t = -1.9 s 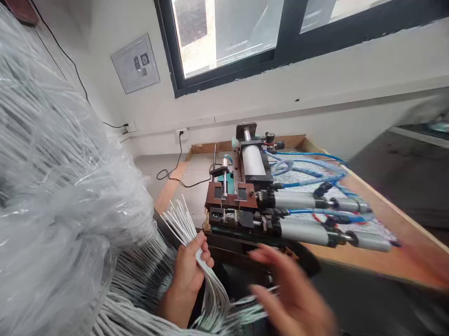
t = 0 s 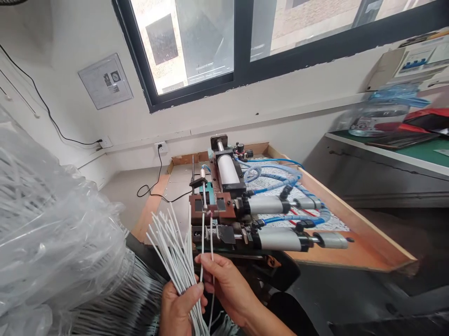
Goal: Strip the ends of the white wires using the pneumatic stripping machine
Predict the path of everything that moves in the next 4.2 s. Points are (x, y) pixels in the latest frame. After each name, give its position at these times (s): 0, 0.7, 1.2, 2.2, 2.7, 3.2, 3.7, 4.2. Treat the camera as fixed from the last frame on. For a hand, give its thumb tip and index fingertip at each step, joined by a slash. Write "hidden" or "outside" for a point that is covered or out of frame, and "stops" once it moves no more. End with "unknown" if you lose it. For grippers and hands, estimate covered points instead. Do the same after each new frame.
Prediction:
small bunch of white wires: (208, 250) (208, 249) (229, 256) (231, 259) (230, 260) (228, 249) (233, 259) (232, 255)
left hand: (201, 283)/(198, 281) (198, 278)/(196, 279) (194, 272)/(193, 270) (194, 274)/(192, 275) (195, 276)/(197, 280) (197, 277)/(196, 280) (196, 276)/(197, 280) (190, 275)/(189, 276)
right hand: (203, 254)/(198, 262) (200, 255)/(200, 267) (210, 262)/(205, 271) (212, 266)/(206, 276) (207, 267)/(205, 280) (209, 256)/(207, 267) (212, 265)/(212, 279) (213, 264)/(210, 272)

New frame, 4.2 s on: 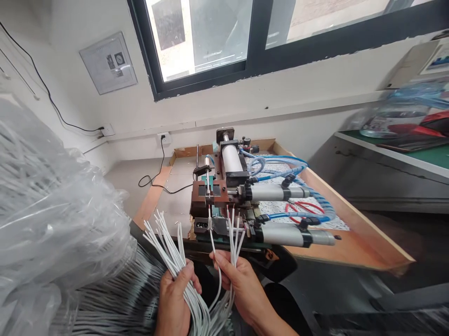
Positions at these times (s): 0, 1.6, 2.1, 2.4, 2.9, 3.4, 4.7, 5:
bundle of white wires: (177, 266) (183, 268) (182, 273) (184, 275) (196, 284) (199, 292) (181, 281) (180, 272)
red-handled cutters: (302, 209) hidden hidden hidden outside outside (303, 223) (303, 223)
left hand: (192, 263)/(191, 264) (205, 273)/(202, 261) (205, 280)/(201, 271) (207, 284)/(204, 273) (221, 296)/(218, 284) (228, 311)/(227, 303) (206, 284)/(200, 273) (205, 277)/(198, 269)
right hand: (215, 254)/(211, 262) (320, 224)/(313, 222) unknown

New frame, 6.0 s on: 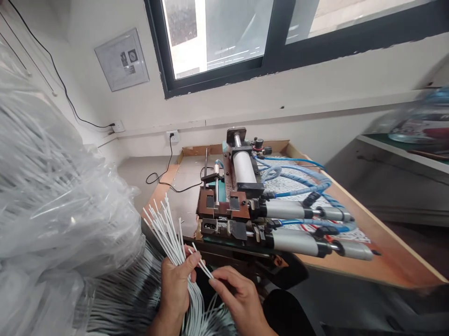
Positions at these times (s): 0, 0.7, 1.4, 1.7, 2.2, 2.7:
bundle of white wires: (176, 255) (175, 252) (175, 256) (165, 256) (183, 260) (191, 264)
left hand: (198, 252)/(194, 253) (195, 245)/(191, 246) (194, 251)/(192, 254) (179, 243)/(181, 250) (203, 260)/(203, 259) (211, 269)/(213, 272)
right hand: (215, 282)/(212, 283) (222, 237)/(219, 241) (211, 292)/(213, 311) (226, 302)/(232, 328) (215, 301)/(223, 316) (219, 261)/(219, 272)

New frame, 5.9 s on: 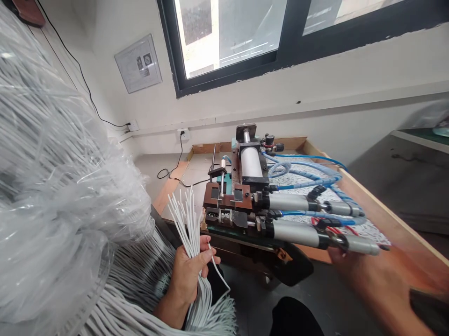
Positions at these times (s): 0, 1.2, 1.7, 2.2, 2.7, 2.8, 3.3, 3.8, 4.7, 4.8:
bundle of white wires: (192, 245) (188, 229) (189, 230) (190, 231) (194, 226) (195, 224) (194, 221) (197, 226) (195, 230) (194, 228)
small bunch of white wires: hidden (225, 221) (232, 232) (240, 232) (242, 225) (243, 224) (242, 221) (241, 234) (236, 229) (241, 231)
left hand: (213, 248)/(209, 238) (202, 228)/(203, 228) (203, 228)/(203, 228) (202, 225)/(202, 225) (207, 222)/(205, 220) (208, 221)/(206, 221) (209, 220)/(205, 219) (208, 224)/(212, 226) (207, 226)/(207, 226) (204, 224)/(206, 229)
right hand: (332, 252)/(337, 260) (225, 226)/(218, 234) (212, 239)/(207, 240) (220, 229)/(216, 233) (224, 220)/(220, 223) (224, 220)/(220, 223) (223, 216)/(222, 224) (220, 230)/(217, 237) (215, 232)/(213, 236) (221, 229)/(217, 234)

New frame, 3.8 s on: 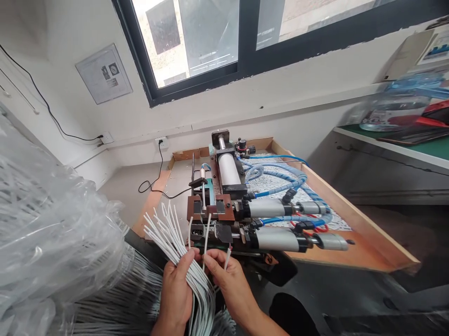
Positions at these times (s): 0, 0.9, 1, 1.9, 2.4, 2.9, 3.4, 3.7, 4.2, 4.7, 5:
bundle of white wires: (180, 255) (178, 261) (176, 259) (182, 269) (178, 270) stops
small bunch of white wires: (226, 256) (220, 251) (226, 252) (223, 251) (226, 250) (228, 251) (221, 250) (225, 246) (222, 253) (221, 244) (226, 252)
left hand: (192, 251)/(196, 251) (191, 253)/(191, 253) (187, 252)/(190, 256) (198, 270)/(197, 263) (194, 268)/(190, 265) stops
right hand: (205, 255)/(203, 263) (200, 258)/(199, 263) (205, 254)/(203, 258) (201, 253)/(198, 259) (203, 249)/(201, 255) (207, 248)/(207, 253) (200, 254)/(199, 261) (207, 245)/(207, 252) (201, 255)/(200, 261) (202, 247)/(199, 254) (207, 254)/(207, 260)

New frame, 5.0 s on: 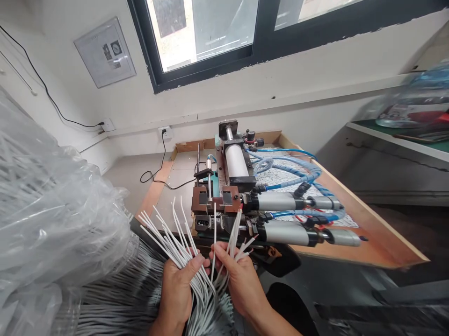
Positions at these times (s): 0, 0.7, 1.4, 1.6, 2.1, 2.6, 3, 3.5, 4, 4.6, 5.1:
small bunch of white wires: (234, 243) (230, 243) (230, 240) (222, 246) hidden hidden hidden hidden hidden hidden hidden
small bunch of white wires: hidden hidden hidden hidden (201, 249) (215, 236) (220, 240) (239, 258) (240, 258) (229, 256) (239, 243)
left hand: (202, 256)/(198, 253) (203, 261)/(201, 258) (201, 257)/(195, 254) (195, 254)/(191, 251) (198, 253)/(198, 250) (199, 254)/(198, 248) (209, 265)/(206, 259) (199, 255)/(198, 252) (198, 256)/(196, 252) (196, 253)/(197, 250) (196, 252)/(196, 249)
right hand: (214, 244)/(213, 250) (211, 248)/(208, 252) (212, 243)/(208, 249) (214, 254)/(210, 262) (202, 267)/(197, 272) (216, 241)/(212, 248) (207, 244)/(202, 249) (215, 252)/(210, 261) (214, 251)/(211, 263) (210, 260)/(207, 266) (216, 242)/(216, 251)

